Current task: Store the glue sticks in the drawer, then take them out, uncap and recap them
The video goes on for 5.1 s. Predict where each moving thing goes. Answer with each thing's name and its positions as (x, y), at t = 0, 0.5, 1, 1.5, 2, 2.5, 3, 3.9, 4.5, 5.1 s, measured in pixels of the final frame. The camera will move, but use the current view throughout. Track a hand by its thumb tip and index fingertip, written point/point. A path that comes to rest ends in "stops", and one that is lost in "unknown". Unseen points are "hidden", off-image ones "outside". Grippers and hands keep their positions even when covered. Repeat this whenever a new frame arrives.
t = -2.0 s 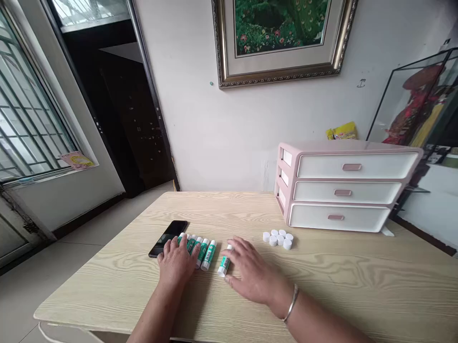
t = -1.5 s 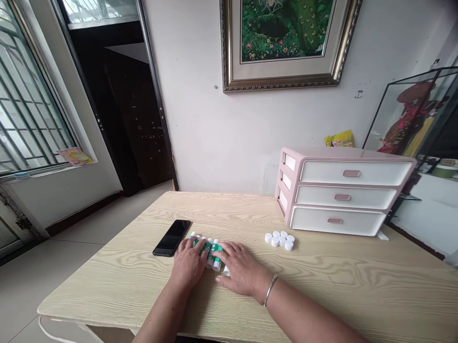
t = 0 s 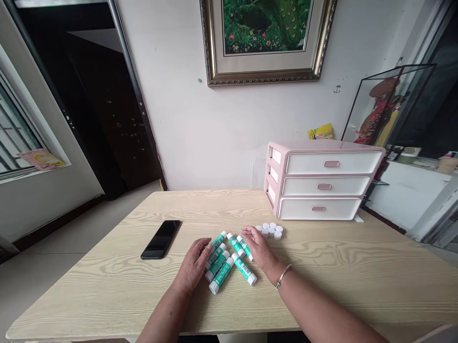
left hand: (211, 243)/(214, 239) (204, 240)/(208, 241) (203, 204)/(218, 218) (202, 185)/(212, 223) (198, 192)/(208, 227) (200, 200)/(210, 233) (207, 195)/(213, 225) (209, 195)/(213, 227) (212, 194)/(215, 224) (204, 190)/(212, 220)
right hand: (243, 233)/(241, 229) (248, 232)/(247, 233) (249, 199)/(240, 214) (263, 182)/(261, 213) (258, 190)/(257, 221) (257, 191)/(260, 222) (253, 191)/(253, 218) (253, 191)/(253, 220) (250, 192)/(252, 219) (255, 189)/(254, 217)

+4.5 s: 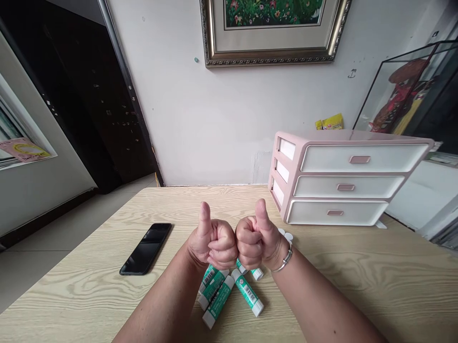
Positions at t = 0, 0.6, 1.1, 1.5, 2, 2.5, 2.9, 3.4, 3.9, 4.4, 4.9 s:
left hand: (205, 202)/(209, 243) (194, 197)/(205, 239) (176, 196)/(192, 241) (172, 194)/(190, 237) (168, 194)/(188, 236) (152, 196)/(180, 238) (159, 195)/(181, 235) (172, 197)/(189, 239) (177, 203)/(195, 253) (174, 200)/(190, 246) (214, 236)/(206, 247)
right hand: (257, 198)/(260, 236) (264, 194)/(262, 233) (283, 186)/(279, 227) (291, 184)/(284, 224) (292, 186)/(284, 224) (306, 185)/(292, 224) (299, 182)/(288, 220) (290, 186)/(282, 223) (293, 189)/(285, 231) (289, 190)/(282, 231) (274, 213)/(277, 223)

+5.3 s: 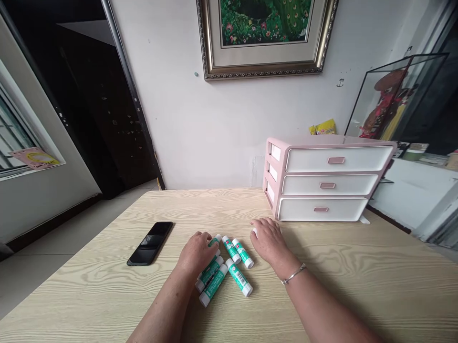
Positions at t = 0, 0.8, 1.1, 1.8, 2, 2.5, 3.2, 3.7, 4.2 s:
green and white glue stick: (214, 242) (214, 243) (212, 236) (227, 240) (226, 241) (226, 243) (202, 243) (198, 241) (186, 233)
white glue stick cap: (254, 232) (253, 232) (246, 225) (239, 229) (237, 231) (233, 235) (204, 234) (199, 233) (190, 226)
left hand: (216, 243)/(213, 245) (215, 245)/(213, 248) (216, 236)/(212, 238) (232, 247)/(233, 235) (233, 247)/(235, 234) (234, 247)/(237, 235) (203, 227)/(206, 248) (199, 228)/(201, 247) (194, 226)/(188, 242)
right hand: (255, 231)/(250, 224) (255, 232)/(249, 228) (246, 227)/(243, 219) (240, 234)/(237, 224) (240, 235)/(237, 225) (235, 240)/(230, 227) (247, 228)/(243, 221) (249, 225)/(245, 222) (261, 218)/(257, 215)

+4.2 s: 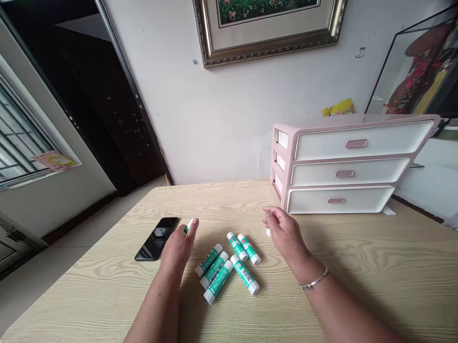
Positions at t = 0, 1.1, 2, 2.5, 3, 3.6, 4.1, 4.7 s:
green and white glue stick: (188, 229) (180, 243) stops
green and white glue stick: (209, 260) hidden (212, 246) (216, 238) (226, 240) (226, 244) (205, 244) (198, 243)
white glue stick cap: (192, 222) (184, 231) stops
white glue stick cap: hidden (268, 229) (266, 230) (263, 227) (238, 231) (231, 238) (215, 237) (197, 236)
left hand: (196, 222)/(192, 237) (218, 245)/(217, 249) (215, 247)/(211, 249) (220, 236)/(222, 233) (231, 247)/(232, 237) (233, 249)/(236, 241) (204, 228)/(205, 249) (198, 229)/(198, 247)
right hand: (267, 212)/(263, 209) (270, 231)/(266, 228) (270, 230)/(263, 228) (261, 229)/(255, 223) (241, 234)/(235, 224) (236, 244)/(228, 228) (246, 230)/(242, 219) (254, 221)/(247, 219)

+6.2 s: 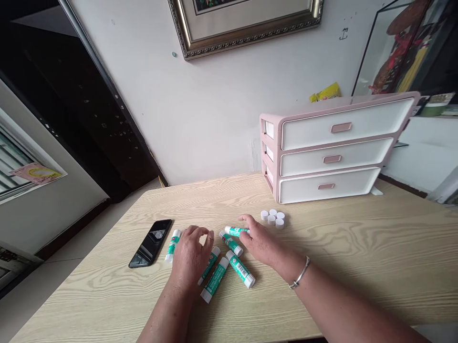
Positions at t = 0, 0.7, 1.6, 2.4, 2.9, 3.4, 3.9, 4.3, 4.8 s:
green and white glue stick: (237, 232) (203, 239) (209, 244) (215, 245) (197, 245) (179, 247) (195, 239) (191, 240) (184, 242)
white glue stick cap: (264, 215) (262, 216) (242, 217) (221, 236) (201, 236) (180, 237) (200, 232) (193, 235) (190, 234)
left hand: (211, 232)/(211, 237) (203, 225)/(210, 229) (223, 241)/(224, 241) (228, 249)/(229, 246) (201, 229)/(202, 254) (183, 228)/(187, 249) (201, 237)/(196, 242) (192, 242)/(190, 241) (213, 241)/(214, 236)
right hand: (243, 231)/(238, 219) (259, 216)/(254, 208) (246, 216)/(243, 211) (227, 238)/(224, 230) (233, 232)/(229, 226) (241, 221)/(237, 220) (242, 218)/(239, 220) (267, 202)/(264, 198) (273, 216)/(272, 214)

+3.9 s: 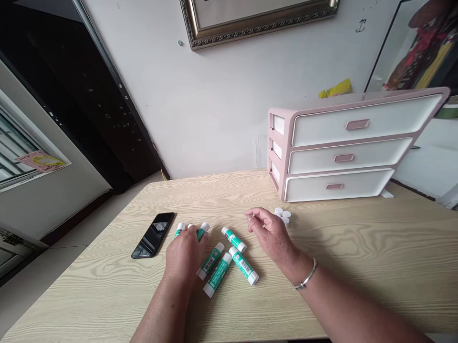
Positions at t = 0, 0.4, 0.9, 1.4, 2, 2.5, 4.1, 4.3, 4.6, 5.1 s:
green and white glue stick: (210, 261) (210, 261) (210, 261) (216, 258) (212, 240) (222, 234) (204, 240) (197, 238) (189, 238) (191, 228)
green and white glue stick: (200, 233) (195, 234) (211, 244) stops
white glue stick cap: (205, 227) (197, 230) (216, 230) stops
white glue stick cap: (276, 218) (276, 218) (277, 213) (274, 218) (249, 213) (237, 223) (202, 230) (196, 231) (187, 232) (193, 222)
left hand: (205, 232)/(199, 237) (196, 236)/(193, 235) (217, 236)/(218, 231) (219, 250)/(212, 252) (221, 233)/(220, 235) (225, 240)/(230, 232) (204, 226)/(208, 250) (197, 224)/(201, 248) (190, 225)/(192, 245) (197, 224)/(190, 234)
right hand: (248, 215)/(245, 217) (275, 200)/(271, 196) (279, 214)/(277, 213) (278, 219)/(276, 219) (249, 215)/(246, 209) (240, 228)/(235, 216) (247, 222)/(241, 214) (246, 222)/(239, 220) (248, 220)/(241, 219) (250, 216)/(243, 220)

